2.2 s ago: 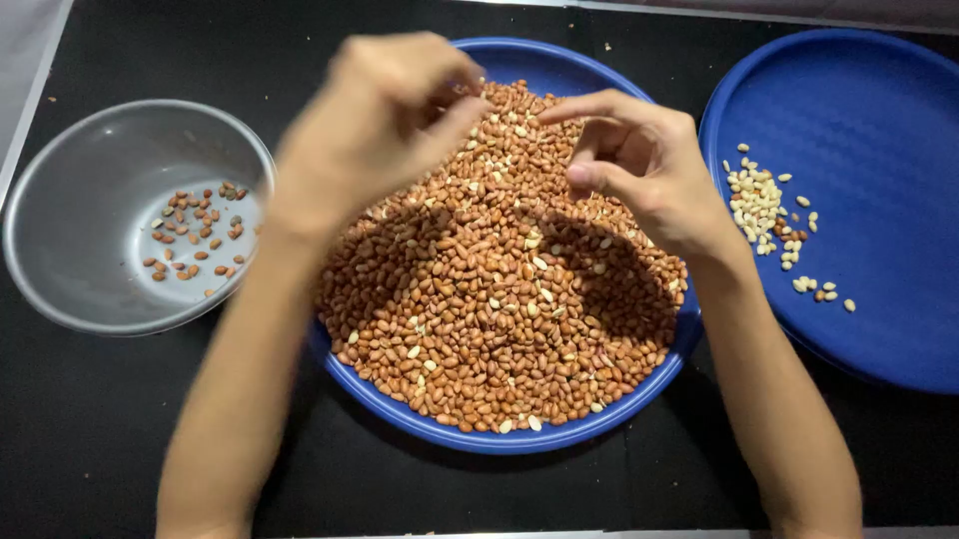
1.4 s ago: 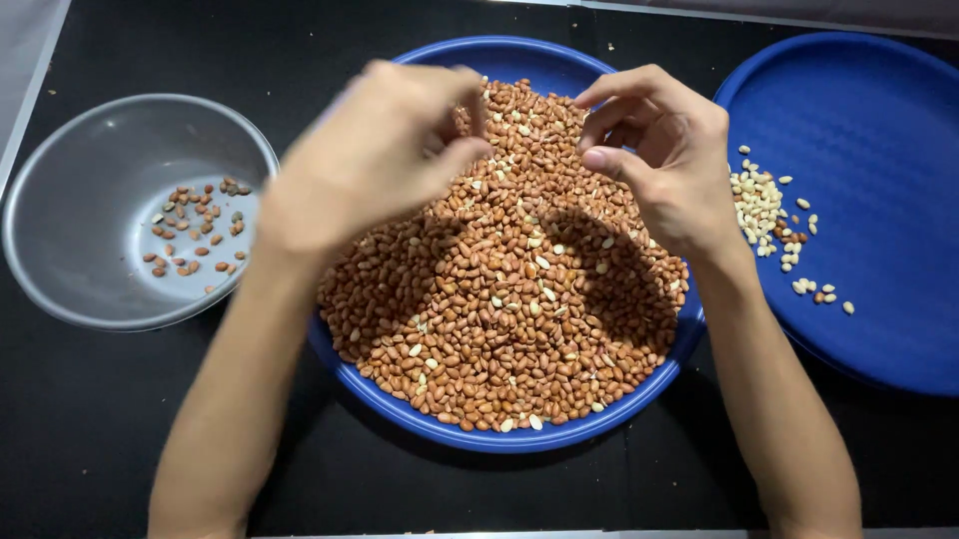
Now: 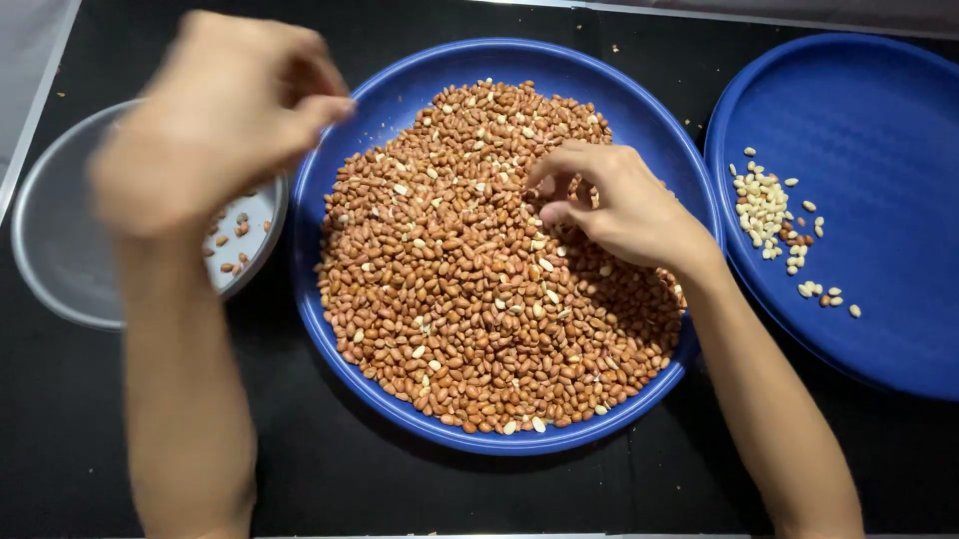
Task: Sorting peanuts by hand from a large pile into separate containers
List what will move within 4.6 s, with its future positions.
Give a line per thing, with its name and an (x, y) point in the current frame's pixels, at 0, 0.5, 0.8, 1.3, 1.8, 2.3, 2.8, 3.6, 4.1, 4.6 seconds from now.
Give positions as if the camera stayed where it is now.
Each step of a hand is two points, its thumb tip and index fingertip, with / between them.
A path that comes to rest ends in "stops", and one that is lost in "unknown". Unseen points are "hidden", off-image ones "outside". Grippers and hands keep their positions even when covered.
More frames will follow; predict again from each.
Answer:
left hand: (347, 113)/(341, 112) (211, 126)/(205, 80) (359, 161)/(384, 157) (401, 189)/(411, 184) (426, 201)/(447, 184) (447, 212)/(473, 198) (477, 218)/(490, 213) (511, 207)/(491, 222) (461, 205)/(492, 201) (481, 207)/(501, 165)
right hand: (536, 216)/(529, 194) (516, 232)/(475, 209) (512, 236)/(495, 221) (534, 222)/(529, 212) (554, 236)/(546, 227) (538, 247)/(533, 249) (530, 257)/(516, 260) (640, 214)/(650, 223) (819, 159)/(807, 142) (630, 194)/(625, 189)

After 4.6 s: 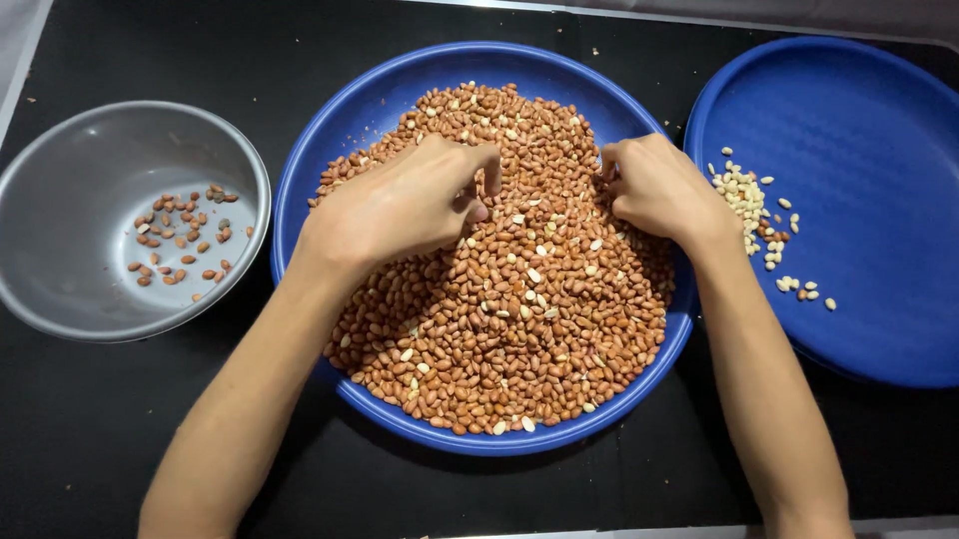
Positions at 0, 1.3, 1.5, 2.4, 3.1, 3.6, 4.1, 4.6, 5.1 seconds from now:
brown peanut: hidden hidden hidden hidden (571, 179) (541, 174) (254, 104) (190, 190) (129, 272)
left hand: (469, 210)/(488, 167) (569, 173)/(567, 155) (544, 168)/(539, 162) (324, 158)/(356, 173) (567, 187)/(560, 168) (533, 173)/(527, 172) (233, 119)/(238, 113) (276, 139)/(313, 132) (422, 203)/(417, 198)
right hand: (616, 195)/(611, 190) (569, 166)/(572, 170) (558, 173)/(545, 177) (617, 185)/(589, 185) (569, 174)/(575, 184) (565, 166)/(563, 185) (567, 168)/(566, 182) (573, 192)/(563, 190) (558, 224)/(554, 221)

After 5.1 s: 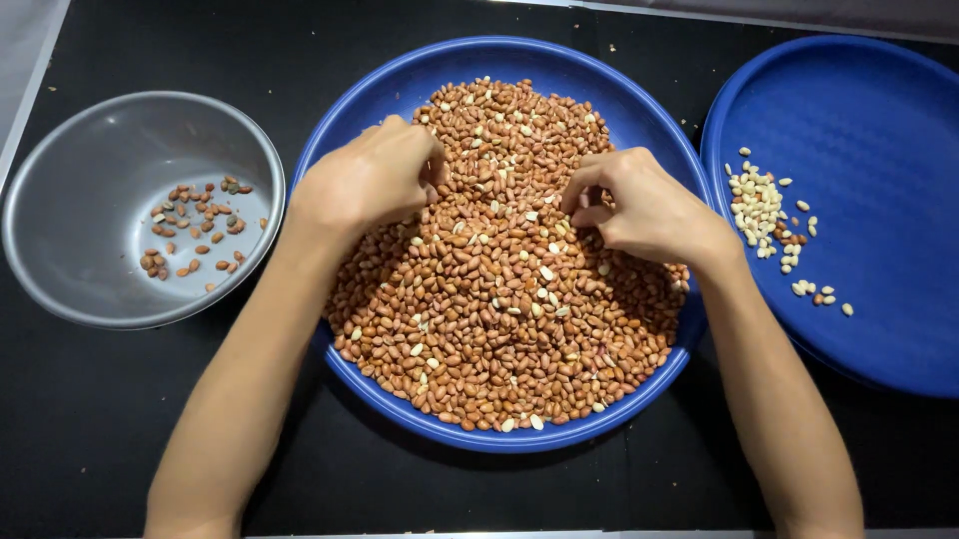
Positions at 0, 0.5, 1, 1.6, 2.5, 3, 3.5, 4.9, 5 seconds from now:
left hand: (434, 198)/(430, 193) (449, 209)/(433, 209) (451, 215)/(438, 220) (460, 208)/(447, 217) (422, 179)/(434, 197) (423, 157)/(439, 167) (450, 176)/(442, 179) (518, 220)/(505, 231) (519, 218)/(503, 229)
right hand: (572, 223)/(568, 219) (567, 222)/(569, 223) (568, 218)/(581, 221) (575, 221)/(576, 215) (777, 160)/(762, 148) (621, 192)/(594, 189) (562, 211)/(556, 204) (586, 232)/(567, 232) (593, 231)/(568, 222)

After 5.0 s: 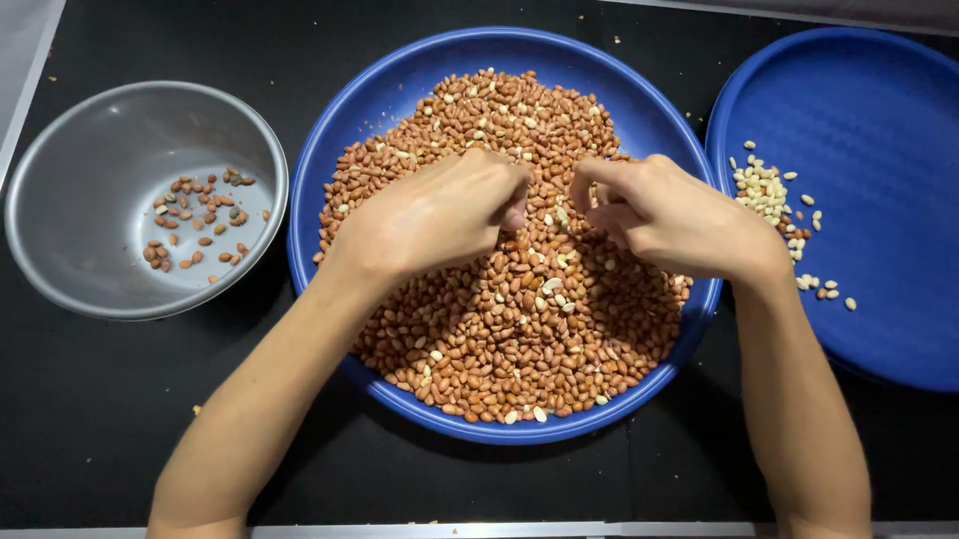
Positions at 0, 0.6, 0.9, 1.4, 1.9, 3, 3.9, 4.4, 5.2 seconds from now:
left hand: (523, 210)/(507, 221) (445, 198)/(463, 208) (451, 195)/(462, 202) (444, 194)/(459, 203) (495, 209)/(489, 208) (507, 196)/(503, 188) (431, 157)/(448, 174) (455, 180)/(454, 180) (446, 176)/(439, 176)
right hand: (598, 223)/(572, 215) (773, 152)/(770, 145) (810, 146)/(812, 142) (800, 141)/(772, 120) (593, 214)/(578, 201) (574, 206)/(574, 210) (766, 154)/(765, 151) (577, 188)/(548, 142) (563, 194)/(563, 176)

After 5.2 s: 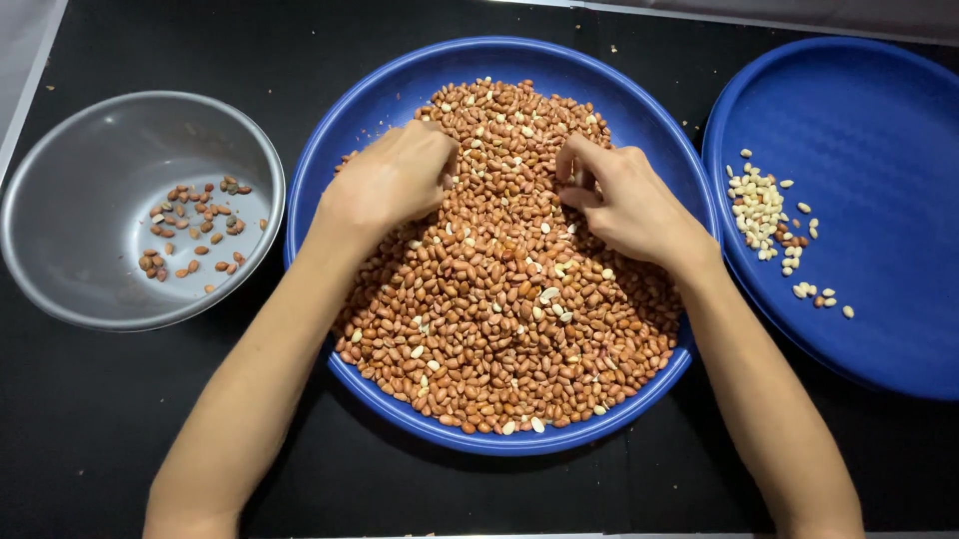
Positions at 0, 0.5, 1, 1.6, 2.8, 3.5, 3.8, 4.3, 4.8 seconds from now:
pale skinless peanut: hidden hidden hidden hidden (539, 201) (659, 180) (702, 173) hidden hidden
left hand: (443, 184)/(437, 184) (451, 172)/(444, 176) (449, 166)/(453, 174) (434, 179)/(447, 188) (531, 199)/(523, 205) (490, 210)/(498, 217) (468, 199)/(485, 219) (433, 194)/(460, 207) (454, 194)/(464, 191)
right hand: (560, 202)/(560, 185) (601, 171)/(599, 165) (727, 156)/(729, 156) (794, 163)/(724, 127) (549, 210)/(544, 200) (591, 201)/(591, 204) (703, 179)/(714, 184) (761, 162)/(745, 151) (590, 213)/(579, 209)

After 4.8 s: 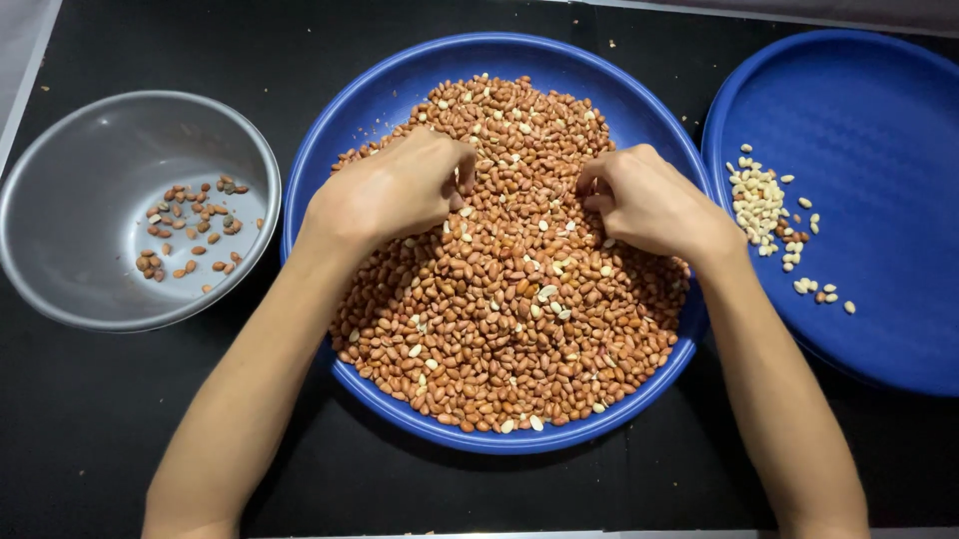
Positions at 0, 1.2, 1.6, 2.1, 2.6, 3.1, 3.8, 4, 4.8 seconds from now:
left hand: (451, 192)/(461, 189) (466, 201)/(454, 207) (469, 190)/(457, 202) (476, 191)/(461, 197) (463, 193)/(459, 193) (470, 197)/(485, 167) (458, 189)/(474, 196) (448, 187)/(463, 198) (435, 201)/(450, 221)
right hand: (589, 210)/(577, 206) (595, 194)/(598, 195) (595, 195)/(598, 195) (594, 194)/(596, 196) (598, 195)/(600, 193) (710, 162)/(712, 168) (787, 153)/(788, 164) (763, 151)/(771, 158) (632, 261)/(599, 273)

